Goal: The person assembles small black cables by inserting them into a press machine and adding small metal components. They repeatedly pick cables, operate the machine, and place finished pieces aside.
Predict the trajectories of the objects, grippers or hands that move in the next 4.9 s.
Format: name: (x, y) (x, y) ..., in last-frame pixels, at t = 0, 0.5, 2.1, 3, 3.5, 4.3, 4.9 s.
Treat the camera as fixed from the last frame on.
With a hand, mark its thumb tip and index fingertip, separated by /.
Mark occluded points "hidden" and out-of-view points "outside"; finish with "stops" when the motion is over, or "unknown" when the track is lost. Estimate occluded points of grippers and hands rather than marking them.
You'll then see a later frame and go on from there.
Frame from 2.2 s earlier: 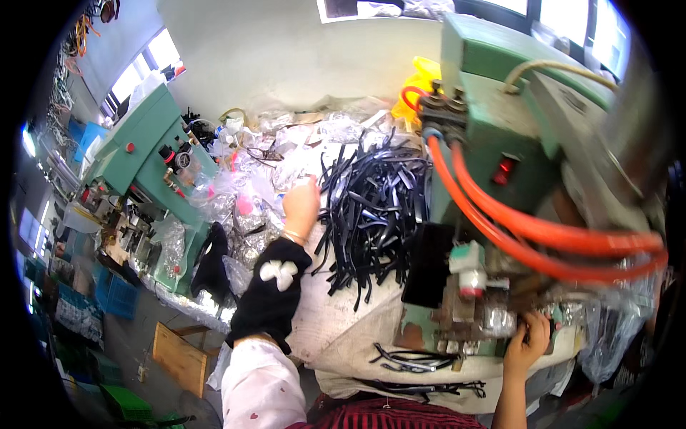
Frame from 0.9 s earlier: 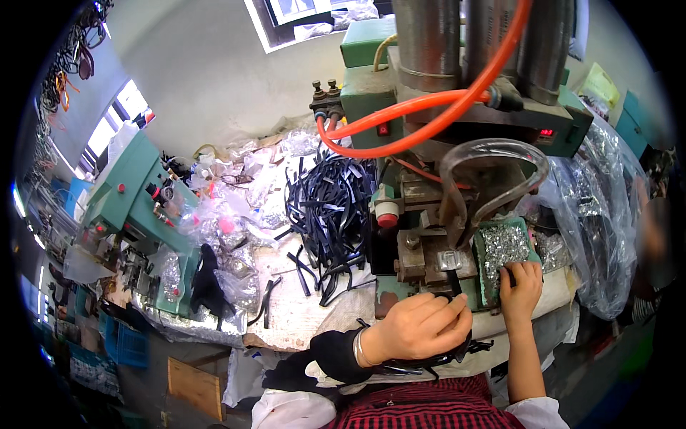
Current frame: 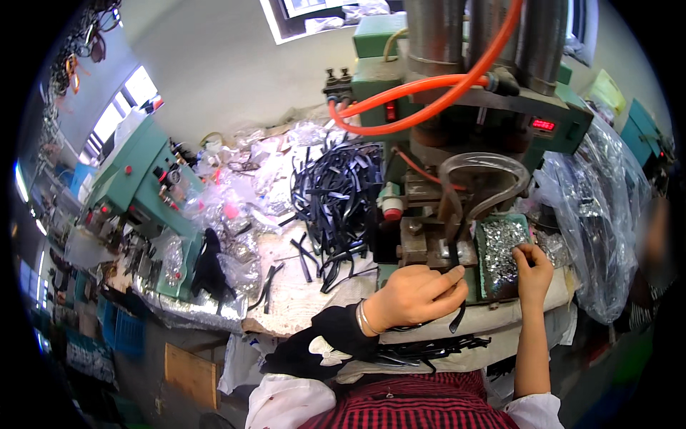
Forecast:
beige woven sheet: (472, 356) (472, 356) (472, 356) (472, 356) (479, 361) (435, 366) (313, 318)
small bunch of black strips: (396, 316) (396, 316) (396, 316) (429, 329) (416, 345) hidden hidden
black curved strip: hidden (320, 239) (411, 209) hidden hidden hidden hidden
left hand: (451, 296)/(463, 284) (353, 241)/(327, 231) (394, 202)/(398, 192) (417, 372)/(414, 329) (387, 363)/(373, 344) (401, 375)/(406, 351) (310, 229)/(310, 220)
right hand: (517, 252)/(519, 251) (506, 249)/(506, 243) (449, 242)/(461, 221) (493, 382)/(499, 370) (470, 386)/(472, 383) (467, 376)/(470, 374) (306, 139)/(304, 136)

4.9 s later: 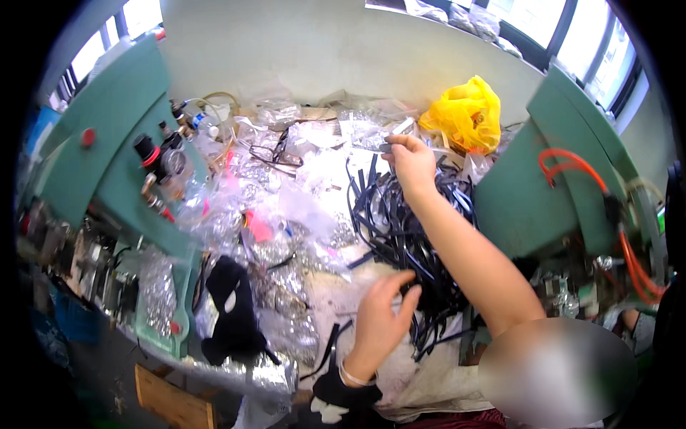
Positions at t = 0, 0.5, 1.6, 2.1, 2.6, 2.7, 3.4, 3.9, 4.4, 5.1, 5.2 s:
clear bag of small metal parts: (375, 142) (349, 144) (354, 140) (360, 144) (370, 136) (370, 137) (369, 130) (384, 104) (357, 68) (336, 86) (349, 85)
left hand: (413, 288)/(407, 272) (358, 169)/(341, 156) (343, 153)/(336, 141) (348, 153)/(344, 149) (352, 153)/(351, 151) (351, 151)/(349, 150) (355, 125)/(352, 126) (375, 88)/(375, 98) (334, 76)/(328, 73) (355, 119)/(355, 91) (362, 126)/(366, 92)
right hand: (390, 148)/(383, 141) (365, 145)/(360, 142) (361, 152)/(366, 146) (374, 138)/(379, 136) (381, 141)/(388, 138) (381, 144)/(387, 141) (380, 144)/(386, 140) (391, 97)/(398, 97) (366, 53)/(371, 57) unknown

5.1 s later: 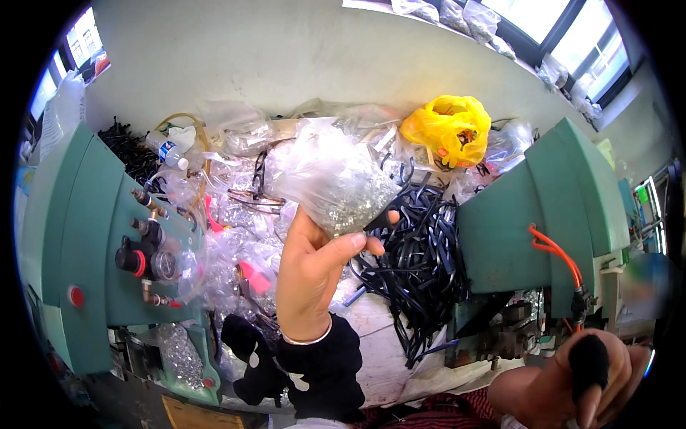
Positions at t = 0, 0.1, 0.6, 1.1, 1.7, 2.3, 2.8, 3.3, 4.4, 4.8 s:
clear bag of small metal parts: (334, 182) (352, 193) (484, 330) (553, 401) (581, 384) (589, 355) (590, 331) (556, 275) (549, 270) (549, 270)
beige woven sheet: (450, 381) (450, 381) (450, 381) (450, 381) (450, 381) (450, 381) (450, 381) (450, 381) (462, 386) (463, 390)
left hand: (362, 236)/(356, 179) (372, 256)/(370, 192) (461, 373)/(479, 299) (533, 427)/(547, 381) (571, 407)/(572, 372) (583, 373)/(579, 347) (585, 342)/(579, 323) (543, 355)/(544, 336) outside/(423, 421) (409, 323)/(419, 315)

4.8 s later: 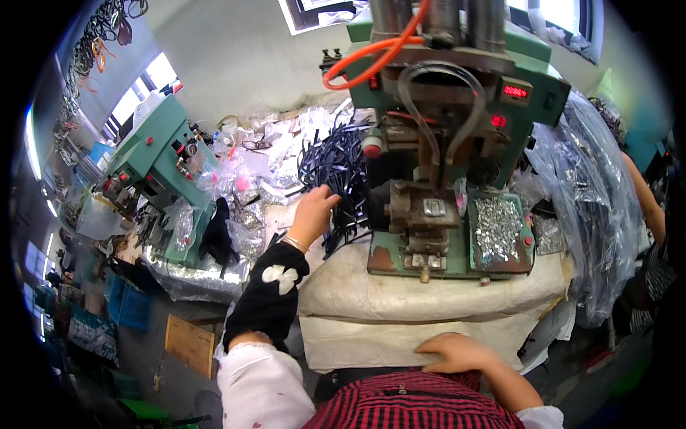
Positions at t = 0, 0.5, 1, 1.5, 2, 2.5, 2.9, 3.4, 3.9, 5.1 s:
beige woven sheet: (413, 341) (427, 318) stops
black curved strip: hidden (344, 201) (432, 217) (451, 225) (442, 228) stops
black curved strip: hidden hidden hidden hidden hidden (301, 200) (319, 200) (349, 204) (433, 252) (399, 288)
left hand: (329, 210)/(337, 202) (342, 212)/(347, 209) (416, 251)/(421, 248) (445, 255)/(448, 245) (334, 252)/(333, 238) (300, 196)/(296, 182) (333, 199)/(341, 207) (383, 192)/(384, 190) (442, 248)/(446, 242) (304, 218)/(301, 217)
right hand: (427, 364)/(421, 348) (509, 258)/(516, 252) (501, 240)/(506, 235) (511, 226)/(514, 225) (497, 231)/(501, 224) (507, 237)/(510, 232) (451, 211)/(456, 198) (445, 225)/(454, 200) (501, 232)/(507, 232) (507, 253)/(509, 246)

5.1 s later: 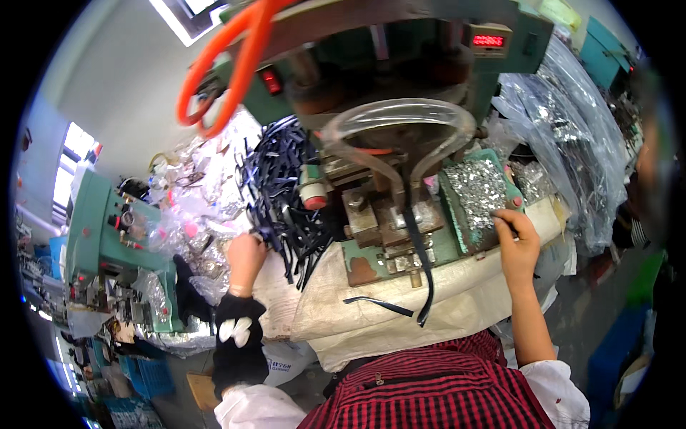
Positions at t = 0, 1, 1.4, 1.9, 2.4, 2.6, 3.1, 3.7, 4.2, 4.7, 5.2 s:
black curved strip: (260, 233) (422, 262) (421, 263) (419, 260) (419, 260) (419, 260) (419, 260) hidden hidden hidden hidden
black curved strip: hidden hidden hidden hidden (252, 253) (261, 241) (406, 264) (420, 258) stops
black curved strip: hidden hidden hidden hidden hidden hidden hidden hidden (250, 229) (283, 234) (310, 299)
left hand: (260, 246)/(257, 246) (424, 257)/(429, 254) (431, 258)/(432, 252) (238, 225)/(235, 222) (257, 249)/(253, 255) (273, 248)/(268, 246) (410, 272)/(414, 267) (419, 295)/(421, 280) (271, 248)/(269, 241) (281, 229)/(283, 219) (354, 284)/(341, 278)
right hand: (493, 221)/(494, 213) (478, 207)/(484, 197) (486, 188)/(490, 186) (476, 200)/(476, 193) (463, 232)/(463, 218) (412, 204)/(416, 183) (422, 227)/(423, 182) (479, 197)/(483, 192) (467, 189)/(471, 185) (429, 210)/(426, 203) (410, 221)/(417, 177)

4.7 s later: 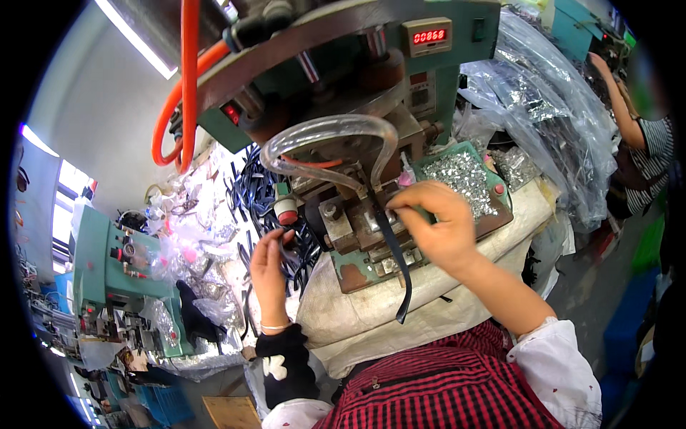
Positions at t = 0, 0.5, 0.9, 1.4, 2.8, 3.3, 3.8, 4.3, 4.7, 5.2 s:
black curved strip: (281, 247) (305, 304) (400, 264) (364, 305) stops
black curved strip: hidden hidden hidden hidden (282, 257) (397, 258) (395, 263) stops
black curved strip: hidden hidden hidden hidden hidden (229, 321) (229, 321) (245, 296) (249, 238) (249, 233)
left hand: (276, 241)/(278, 232) (337, 284)/(323, 279) (409, 258)/(409, 257) (318, 309)/(318, 300) (305, 237)/(300, 234) (422, 256)/(410, 258) (316, 300)/(312, 285) (252, 298)/(247, 302) (253, 248)/(252, 248) (255, 235)/(255, 237)
right hand: (409, 210)/(404, 203) (388, 221)/(392, 180) (459, 194)/(461, 183) (466, 180)/(468, 176) (399, 230)/(397, 188) (481, 172)/(484, 170) (477, 185)/(480, 187) (480, 187)/(477, 179) (424, 185)/(423, 170) (414, 209)/(421, 168)

